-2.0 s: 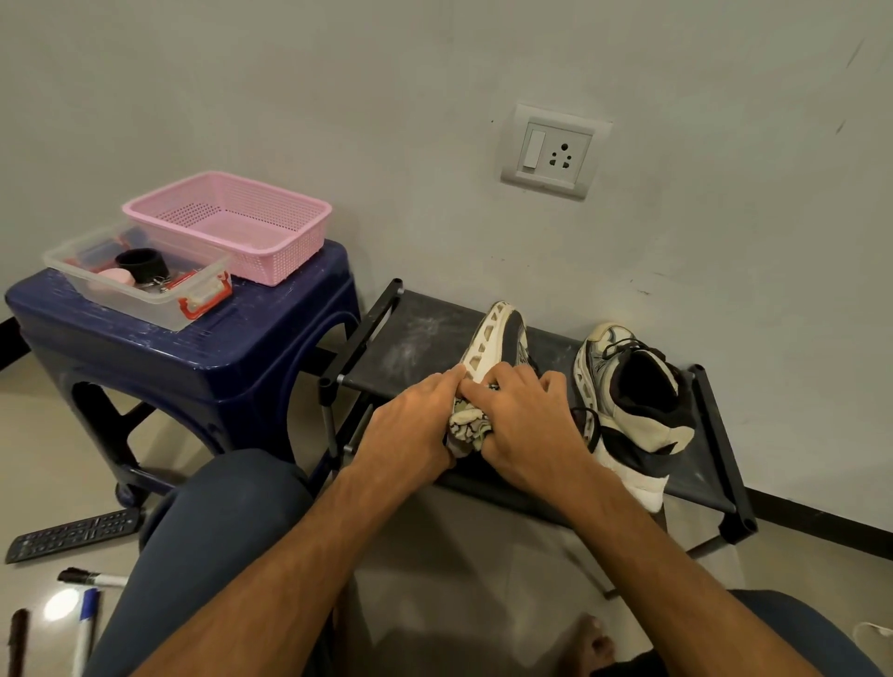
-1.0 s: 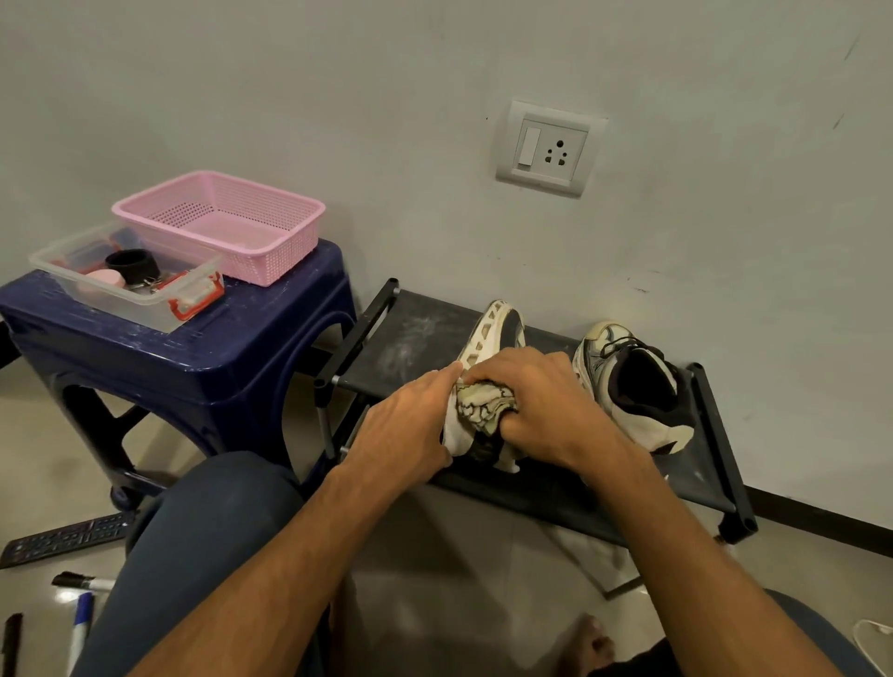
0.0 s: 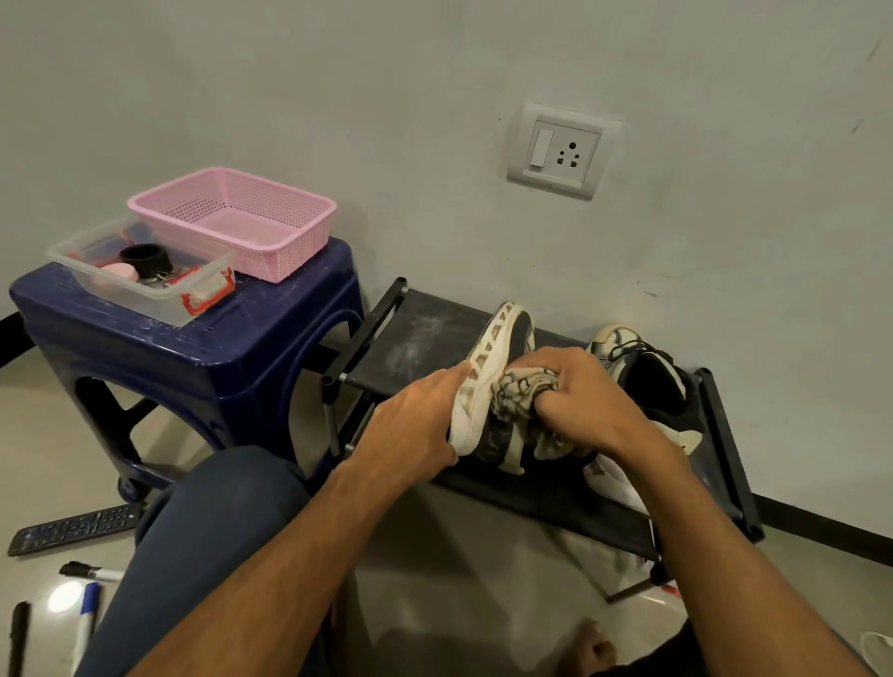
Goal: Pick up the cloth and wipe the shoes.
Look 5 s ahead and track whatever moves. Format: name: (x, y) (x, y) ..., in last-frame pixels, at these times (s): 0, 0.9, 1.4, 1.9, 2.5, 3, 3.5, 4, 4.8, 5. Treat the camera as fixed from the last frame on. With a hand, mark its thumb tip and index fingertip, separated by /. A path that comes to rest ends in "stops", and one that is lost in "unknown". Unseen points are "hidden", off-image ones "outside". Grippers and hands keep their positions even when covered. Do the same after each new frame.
checkered cloth: (526, 398) (506, 410) (500, 413) (511, 409) (529, 380) (514, 373) (555, 393) (521, 377) (524, 370) (514, 370)
left hand: (465, 452)/(471, 354) (469, 446)/(477, 355) (471, 446)/(479, 362) (470, 446)/(474, 355) (472, 443)/(476, 351) (470, 448)/(480, 356) (472, 443)/(481, 354) (469, 444)/(482, 352) stops
right hand: (530, 397)/(494, 391) (476, 390)/(481, 376) (466, 400)/(480, 390) (477, 387)/(489, 376) (502, 349)/(514, 351) (482, 342)/(508, 347) (510, 361)/(530, 366) (482, 358)/(503, 356) (485, 353)/(512, 349) (489, 345)/(506, 338)

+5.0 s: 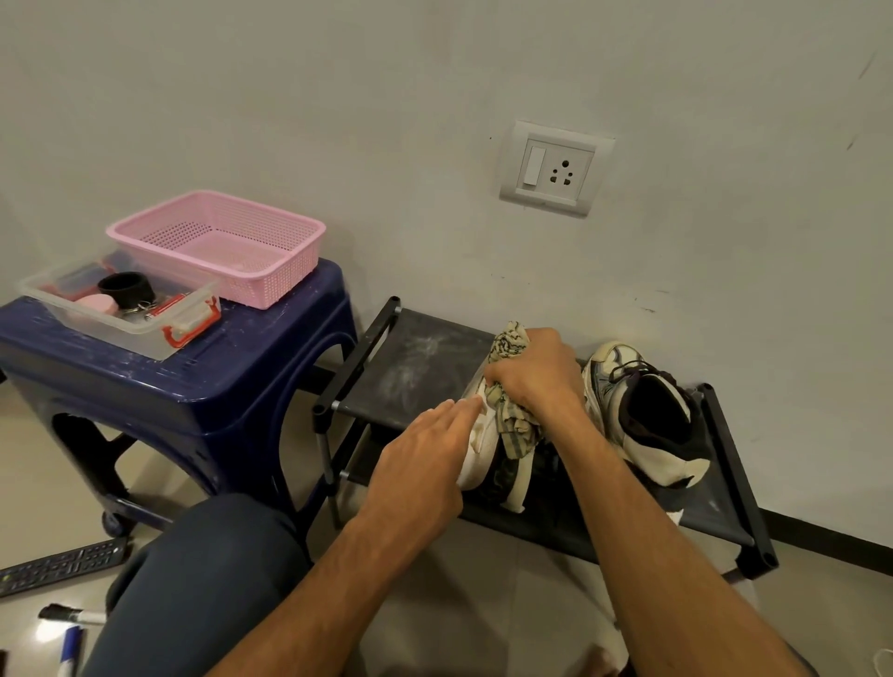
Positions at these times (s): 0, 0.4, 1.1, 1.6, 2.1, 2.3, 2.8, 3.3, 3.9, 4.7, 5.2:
checkered cloth: (513, 395) (514, 398) (503, 379) (526, 399) (494, 386) (501, 405) (495, 383) (482, 374) (545, 410) (548, 373) (514, 343)
right hand: (486, 370)/(503, 361) (485, 376)/(504, 363) (490, 364)/(497, 355) (488, 383)/(502, 372) (470, 389)/(482, 375) (474, 403)/(481, 388) (482, 403)/(482, 375) (469, 387)/(477, 363) (505, 395)/(517, 371) (526, 347)/(542, 339) (503, 337)/(516, 328)

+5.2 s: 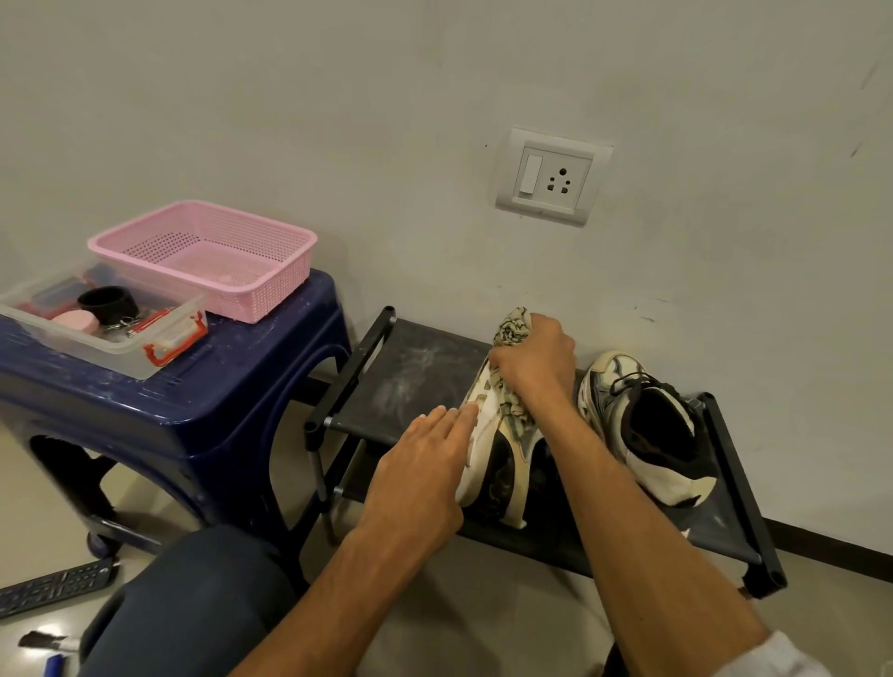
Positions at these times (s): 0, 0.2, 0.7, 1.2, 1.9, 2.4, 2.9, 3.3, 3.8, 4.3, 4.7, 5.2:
checkered cloth: (512, 356) (506, 355) (573, 376) (482, 344) (513, 439) (507, 421) (517, 479) (503, 484) (531, 492) (566, 439) (608, 392) (520, 442)
white and black sneaker: (501, 430) (500, 432) (507, 429) (495, 433) (498, 432) (497, 434) (513, 423) (512, 426) (508, 423) (508, 429) (524, 424) (514, 380)
left hand: (468, 484)/(480, 380) (468, 485)/(478, 381) (473, 495)/(472, 386) (469, 496)/(467, 384) (470, 503)/(474, 397) (451, 496)/(481, 399) (472, 494)/(485, 404) (470, 493)/(480, 404) (456, 482)/(475, 392) (410, 486)/(479, 411) (504, 502)/(505, 385) (507, 447)/(470, 346)
right hand: (500, 350)/(513, 340) (498, 348)/(511, 339) (554, 338)/(571, 338) (471, 347)/(492, 320) (516, 418)/(511, 390) (522, 444)/(514, 381) (477, 521)/(504, 438) (461, 539)/(485, 448) (559, 459)/(556, 428) (599, 423)/(623, 380) (607, 409)/(634, 354) (531, 437)/(517, 411)

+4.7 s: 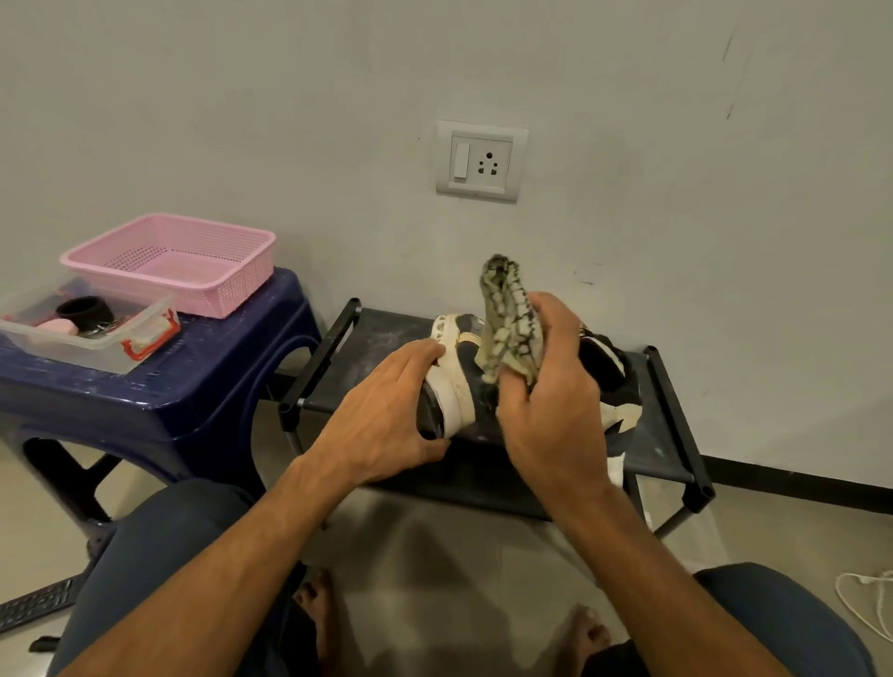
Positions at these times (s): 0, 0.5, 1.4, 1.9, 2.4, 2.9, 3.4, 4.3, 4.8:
checkered cloth: (509, 324) (458, 386) (447, 372) (458, 371) (558, 312) (441, 358) (463, 352) (473, 346) (558, 301)
white and black sneaker: (465, 374) (452, 336) (471, 345) (472, 354) (492, 370) (486, 340) (483, 351) (477, 356) (477, 356)
left hand: (453, 443)/(445, 343) (449, 393)/(413, 312) (471, 405)/(446, 335) (481, 439)/(461, 352) (491, 443)/(476, 347) (481, 400)/(449, 320) (492, 418)/(462, 335) (485, 423)/(453, 327) (483, 428)/(451, 332)
right hand: (510, 338)/(525, 290) (464, 379)/(456, 362) (449, 375)/(453, 349) (462, 380)/(463, 362) (570, 318)/(571, 264) (471, 381)/(458, 328) (472, 365)/(469, 320) (484, 351)/(479, 303) (569, 302)/(567, 260)

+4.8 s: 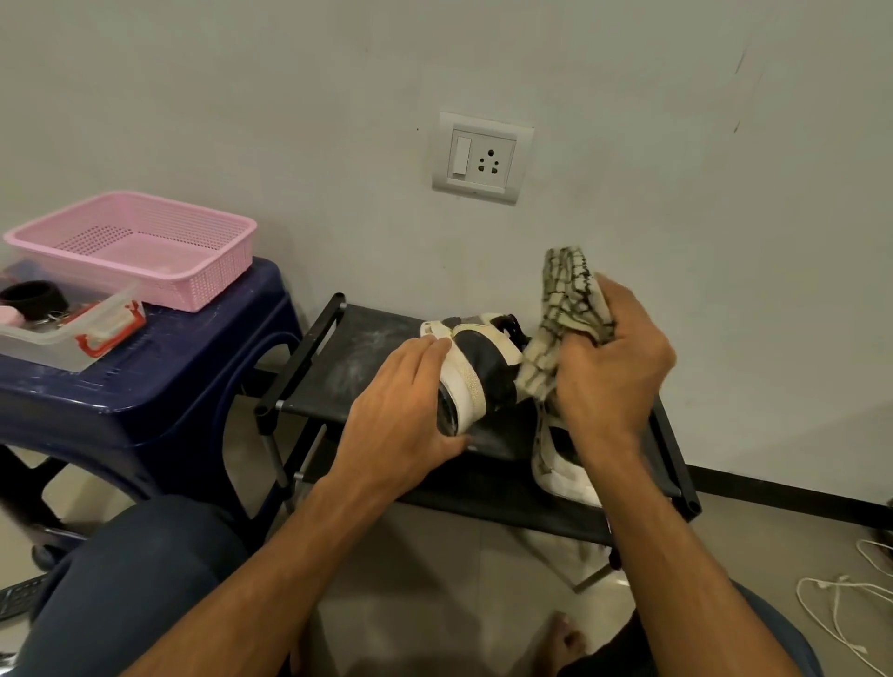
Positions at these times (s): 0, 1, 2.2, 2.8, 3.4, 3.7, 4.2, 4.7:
checkered cloth: (565, 314) (475, 341) (444, 352) (462, 352) (457, 360) (454, 359) (464, 366) (468, 333)
white and black sneaker: (474, 366) (475, 376) (438, 335) (425, 328) (421, 333) (422, 338) (423, 338) (435, 345)
left hand: (478, 442)/(448, 339) (483, 439)/(464, 360) (460, 386)/(403, 337) (450, 376)/(379, 331) (442, 385)/(401, 352) (441, 392)/(400, 355) (449, 394)/(395, 353) (475, 394)/(409, 344)
right hand: (577, 315)/(577, 271) (493, 350)/(481, 324) (463, 382)/(443, 333) (470, 370)/(463, 332) (464, 380)/(446, 341) (461, 381)/(445, 343) (474, 382)/(455, 343) (486, 355)/(468, 303)

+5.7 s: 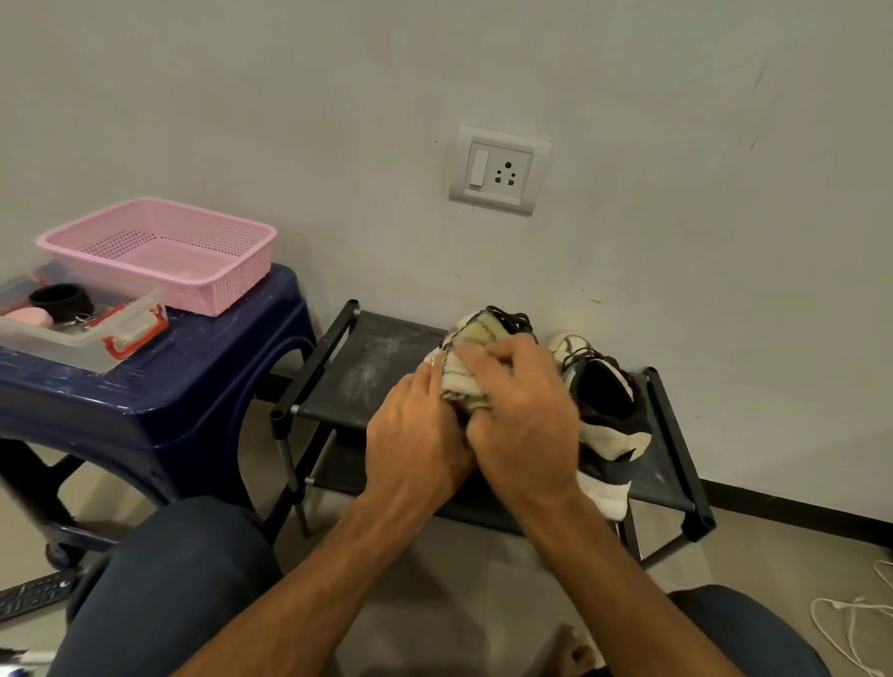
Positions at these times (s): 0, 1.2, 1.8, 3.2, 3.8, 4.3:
checkered cloth: (470, 363) (483, 368) (520, 456) (547, 444) (549, 444) (554, 433)
white and black sneaker: (474, 356) (451, 346) (465, 396) (462, 422) (469, 421) (505, 393)
left hand: (487, 411)/(452, 357) (474, 395)/(412, 344) (490, 467)/(401, 360) (480, 378)/(512, 332) (492, 357)/(509, 339) (501, 329)/(525, 308)
right hand: (494, 381)/(469, 338) (491, 392)/(472, 347) (525, 428)/(532, 450) (542, 416)/(525, 415) (542, 424)/(529, 426) (545, 411)/(533, 412)

